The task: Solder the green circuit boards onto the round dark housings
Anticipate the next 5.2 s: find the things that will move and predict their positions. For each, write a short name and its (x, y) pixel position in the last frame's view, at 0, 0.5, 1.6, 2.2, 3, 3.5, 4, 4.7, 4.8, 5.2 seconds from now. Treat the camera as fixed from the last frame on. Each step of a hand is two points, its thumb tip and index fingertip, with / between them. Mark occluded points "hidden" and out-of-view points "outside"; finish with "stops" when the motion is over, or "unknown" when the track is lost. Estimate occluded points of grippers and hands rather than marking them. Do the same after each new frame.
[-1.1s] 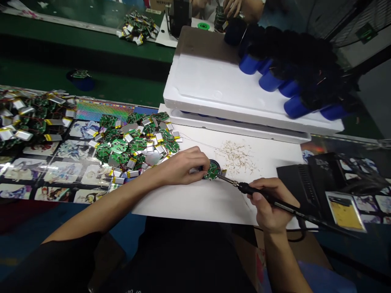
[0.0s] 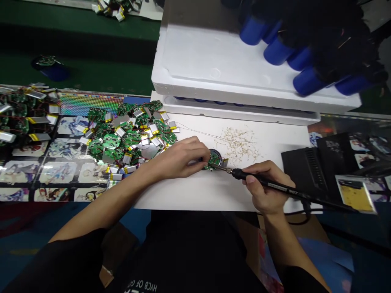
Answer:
black soldering iron: (269, 184) (268, 185) (238, 168) (237, 163) (262, 178) (271, 208) (269, 204) (268, 203) (279, 207) (295, 205)
green circuit board with battery: (213, 162) (214, 162) (215, 160) (216, 155) stops
right hand: (243, 173)/(243, 172) (243, 173)/(243, 173) (216, 170)/(222, 158) (218, 165)/(220, 161) (252, 176)/(250, 164) (255, 195)/(253, 186) (250, 190)/(248, 185) (250, 191)/(247, 187) (262, 192)/(259, 187) (283, 188)/(281, 187)

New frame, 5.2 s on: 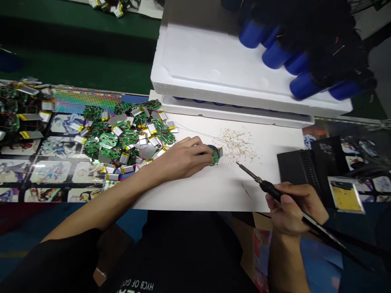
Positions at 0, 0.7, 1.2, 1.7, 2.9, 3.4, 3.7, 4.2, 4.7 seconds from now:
black soldering iron: (290, 205) (274, 190) (275, 193) (268, 186) (282, 187) (250, 184) (251, 186) (251, 173) (257, 165)
round dark blue housing: (212, 154) (210, 155) (155, 119) (98, 51) (41, 41) stops
green circuit board with battery: (214, 156) (214, 157) (146, 110) (105, 44) (38, 27) stops
round dark blue housing: (252, 33) (252, 33) (252, 33) (252, 33) (215, 160) (208, 162) stops
green circuit board with battery: hidden hidden hidden hidden hidden (146, 101) (145, 95) (223, 143) (226, 150)
left hand: (209, 161)/(209, 164) (206, 165)/(208, 163) (145, 134)/(136, 121) (127, 69)/(111, 63) (210, 176)/(211, 166) (153, 96)/(149, 101) (152, 100)/(142, 96) (225, 148)/(205, 141) (219, 147)/(212, 146)
right hand: (279, 189)/(277, 188) (269, 178)/(267, 177) (269, 180)/(266, 177) (267, 181)/(263, 175) (269, 182)/(256, 173) (231, 180)/(235, 172) (234, 180)/(236, 174) (216, 170)/(238, 158) (219, 164)/(241, 152)

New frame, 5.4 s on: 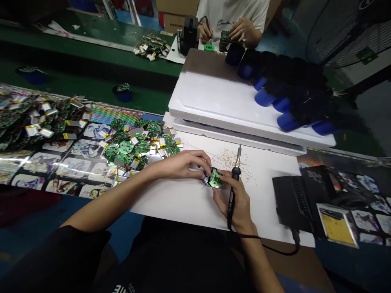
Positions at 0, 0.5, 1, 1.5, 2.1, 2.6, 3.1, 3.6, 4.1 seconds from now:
black soldering iron: (233, 189) (231, 190) (235, 190) (238, 185) (228, 190) (241, 190) (275, 213) (263, 210) (262, 210)
left hand: (206, 178)/(211, 178) (205, 181)/(211, 186) (215, 176)/(213, 175) (215, 178)/(215, 175) (208, 176)/(209, 179) (210, 178)/(211, 183) stops
right hand: (216, 188)/(220, 178) (214, 189)/(216, 180) (215, 187)/(220, 177) (218, 178)/(226, 175) (208, 186)/(216, 179) (227, 189)/(226, 179) (257, 196)/(255, 193) (241, 195)/(242, 194) (240, 194)/(241, 194)

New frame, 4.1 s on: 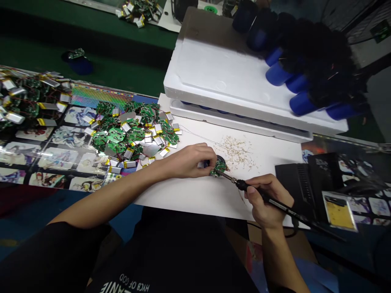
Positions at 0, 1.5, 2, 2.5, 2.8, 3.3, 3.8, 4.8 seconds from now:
black soldering iron: (269, 200) (240, 178) (242, 175) (235, 179) (262, 194) (261, 220) (258, 217) (256, 221)
left hand: (209, 166)/(211, 172) (213, 168)/(213, 172) (218, 169)/(218, 169) (216, 168)/(217, 169) stops
right hand: (245, 183)/(245, 183) (216, 176)/(230, 163) (220, 173)/(231, 158) (220, 172)/(223, 165) (257, 189)/(261, 171) (245, 202)/(242, 195) (243, 199)/(241, 195) (240, 199)/(237, 194)

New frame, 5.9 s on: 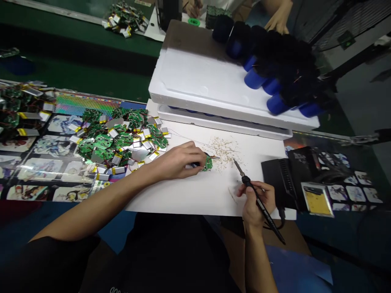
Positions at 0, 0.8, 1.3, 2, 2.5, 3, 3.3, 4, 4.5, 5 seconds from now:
black soldering iron: (255, 197) (257, 199) (254, 193) (254, 193) (250, 192) (247, 191) (255, 193) (234, 173) (242, 172) (235, 176)
round dark blue housing: (204, 162) (193, 156) (122, 73) (83, 55) stops
green circuit board with battery: (207, 164) (196, 155) (121, 61) (102, 58) stops
round dark blue housing: (255, 77) (255, 77) (255, 77) (255, 77) (221, 137) (191, 167) (191, 167) (191, 167) (191, 167) (198, 163)
green circuit board with battery: hidden hidden hidden hidden hidden hidden (148, 127) (214, 156) (219, 159) (215, 164)
left hand: (203, 167)/(203, 170) (191, 168)/(184, 160) (133, 82)/(114, 77) (249, 87)/(257, 69) (221, 150)/(217, 137) (167, 142)/(167, 140) (155, 133)/(154, 128) (224, 157)/(205, 148) (196, 162)/(201, 148) (196, 173)/(207, 155)

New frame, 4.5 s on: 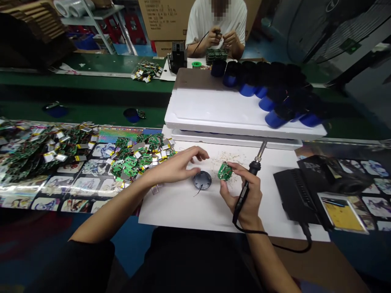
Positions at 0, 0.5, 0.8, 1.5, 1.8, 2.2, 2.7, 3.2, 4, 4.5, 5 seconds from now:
black soldering iron: (248, 183) (243, 188) (228, 187) (231, 182) (232, 183) (232, 182) (232, 181) (232, 182) (269, 192) (228, 188) (237, 189)
round dark blue housing: (202, 180) (208, 177) (208, 177) (207, 177) (207, 177) (207, 176) (207, 176) (208, 177) stops
green circuit board with battery: (225, 172) (223, 177) (210, 179) (208, 178) (208, 178) (207, 178) (206, 178) (208, 178) (211, 178) stops
left hand: (205, 175)/(208, 162) (207, 186)/(215, 168) (205, 177)/(204, 176) (209, 176)/(207, 178) (209, 177)/(207, 179) (209, 178)/(208, 179) (209, 174)/(209, 175) (207, 175)/(206, 177) (207, 178)/(207, 181) (206, 177)/(207, 178) (206, 181)/(206, 184)
right hand: (220, 181)/(233, 171) (222, 186)/(230, 176) (213, 188)/(214, 178) (215, 178)/(217, 173) (215, 178)/(218, 172) (213, 178)/(217, 173) (212, 178)/(218, 172) (215, 182)/(218, 175) (256, 187)/(256, 176) (213, 187)/(211, 181) (226, 193)/(221, 181)

